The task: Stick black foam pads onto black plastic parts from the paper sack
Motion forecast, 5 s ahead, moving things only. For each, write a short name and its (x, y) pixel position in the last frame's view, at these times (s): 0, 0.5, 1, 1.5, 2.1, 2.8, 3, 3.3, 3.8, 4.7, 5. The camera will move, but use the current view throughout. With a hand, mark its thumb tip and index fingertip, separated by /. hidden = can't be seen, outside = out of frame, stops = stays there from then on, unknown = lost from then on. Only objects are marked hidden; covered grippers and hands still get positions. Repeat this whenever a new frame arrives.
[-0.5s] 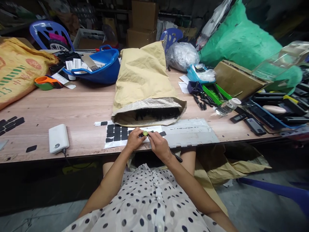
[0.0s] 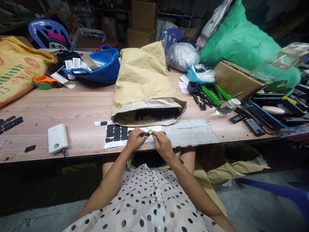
small hammer with yellow tip and black handle: (166, 147) (175, 139) (175, 138) (174, 137) (173, 137) (174, 138) (174, 138) (166, 145) (165, 145) (173, 139) (174, 139)
slim black plastic part: (145, 134) (147, 134) (159, 156) hidden hidden hidden hidden hidden hidden hidden hidden
left hand: (145, 136)/(146, 134) (146, 136)/(146, 133) (156, 156)/(158, 156) (152, 162)/(153, 161) (139, 116)/(136, 116) (145, 136)/(146, 133) stops
right hand: (154, 135)/(150, 131) (163, 127)/(161, 124) (162, 128)/(160, 126) (162, 128)/(160, 125) (162, 128)/(160, 125) (162, 128)/(160, 125) (163, 128)/(160, 125) (154, 133)/(150, 129) (153, 135)/(148, 130) (161, 130)/(158, 127) (161, 130)/(159, 128)

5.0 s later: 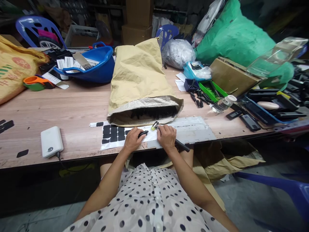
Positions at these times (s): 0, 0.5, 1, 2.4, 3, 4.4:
small hammer with yellow tip and black handle: (171, 137) (171, 137) (171, 137) (171, 137) (161, 146) (174, 135)
slim black plastic part: (142, 133) (156, 159) hidden hidden hidden hidden
left hand: (144, 134)/(144, 133) (156, 161)/(158, 158) (153, 161)/(154, 160) (143, 135)/(143, 133) (143, 136)/(142, 134) (147, 139)/(146, 138)
right hand: (158, 129)/(157, 126) (158, 129)/(158, 127) (158, 129)/(157, 128) (161, 132)/(161, 129) (152, 139)/(146, 132) (166, 129)/(163, 125)

